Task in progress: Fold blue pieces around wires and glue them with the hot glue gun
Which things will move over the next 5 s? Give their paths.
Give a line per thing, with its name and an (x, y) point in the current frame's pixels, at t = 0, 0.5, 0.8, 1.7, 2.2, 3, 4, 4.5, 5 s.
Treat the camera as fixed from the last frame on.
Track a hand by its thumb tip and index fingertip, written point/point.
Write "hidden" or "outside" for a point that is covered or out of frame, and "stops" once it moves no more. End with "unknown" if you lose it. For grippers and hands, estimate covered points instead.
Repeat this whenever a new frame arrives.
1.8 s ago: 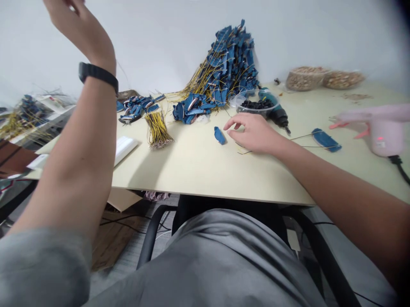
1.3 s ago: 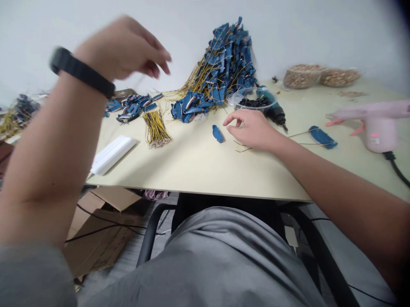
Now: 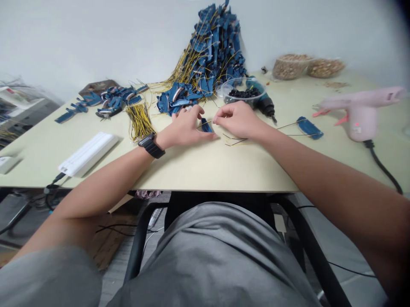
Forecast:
small blue piece: (206, 126) (212, 132) stops
left hand: (217, 139)/(205, 118) (218, 146)/(208, 128) (218, 147)/(209, 130) (223, 146)/(212, 126) (221, 146)/(212, 129) (221, 146)/(213, 127) (222, 147)/(210, 130) stops

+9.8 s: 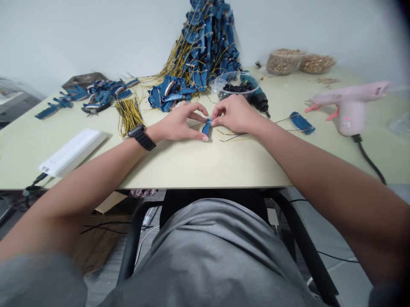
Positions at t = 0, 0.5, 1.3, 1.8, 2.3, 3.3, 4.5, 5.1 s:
small blue piece: (206, 128) (207, 125) (202, 120) (202, 116) (201, 115) (195, 124) (196, 136) (197, 135)
yellow and black wire pair: (195, 125) (198, 123) (195, 164) (195, 160) (194, 162) (207, 161) (201, 170) (201, 171)
pink hot glue gun: (352, 105) (352, 105) (352, 105) (352, 105) (352, 105) (281, 51) (224, 106) (225, 104)
left hand: (211, 144)/(207, 120) (220, 142)/(208, 112) (197, 105)/(205, 120) (199, 108)/(203, 112) (202, 106)/(210, 110) (184, 127)/(203, 120) (189, 127)/(204, 116) (185, 132)/(201, 126)
right hand: (211, 124)/(210, 122) (210, 125)/(217, 131) (197, 116)/(202, 123) (196, 117)/(202, 116) (363, 111)/(405, 142) (240, 98)/(242, 99) (215, 131)/(222, 129) (217, 130)/(224, 129)

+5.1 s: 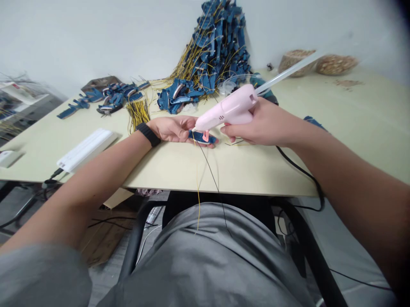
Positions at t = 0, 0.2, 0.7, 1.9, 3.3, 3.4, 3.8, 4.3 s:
pink hot glue gun: (231, 108) (232, 108) (234, 110) (232, 109) (237, 114) (236, 116) (239, 115) (405, 70)
left hand: (191, 134)/(207, 129) (189, 137)/(205, 132) (188, 142)/(209, 133) (191, 140)/(210, 123) (187, 144)/(204, 137) (187, 143)/(205, 136) (187, 144)/(213, 135) (185, 142)/(211, 133)
right hand: (223, 134)/(231, 133) (225, 133)/(232, 134) (225, 134)/(235, 134) (221, 135)/(231, 134) (230, 138)/(237, 135) (229, 139)/(236, 135) (235, 137)/(247, 135) (355, 95)/(351, 96)

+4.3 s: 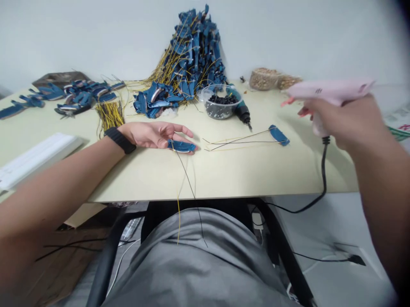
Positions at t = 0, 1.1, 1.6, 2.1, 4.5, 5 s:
pink hot glue gun: (328, 98) (307, 126) stops

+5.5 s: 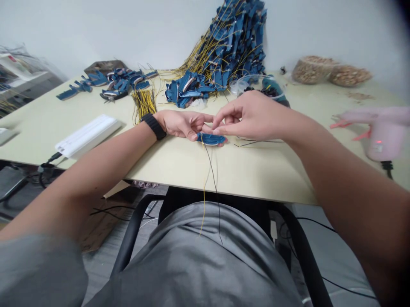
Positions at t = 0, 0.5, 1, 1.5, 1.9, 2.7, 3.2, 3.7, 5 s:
small blue piece: (210, 139) (209, 139) (221, 121) (235, 101) (238, 101) (232, 106) (239, 104) (237, 109) (226, 128)
yellow and black wire pair: (210, 179) (210, 178) (213, 158) (216, 139) (218, 137) (209, 146) (196, 131) (197, 139) (164, 156)
right hand: (214, 130)/(214, 132) (207, 138)/(210, 138) unknown

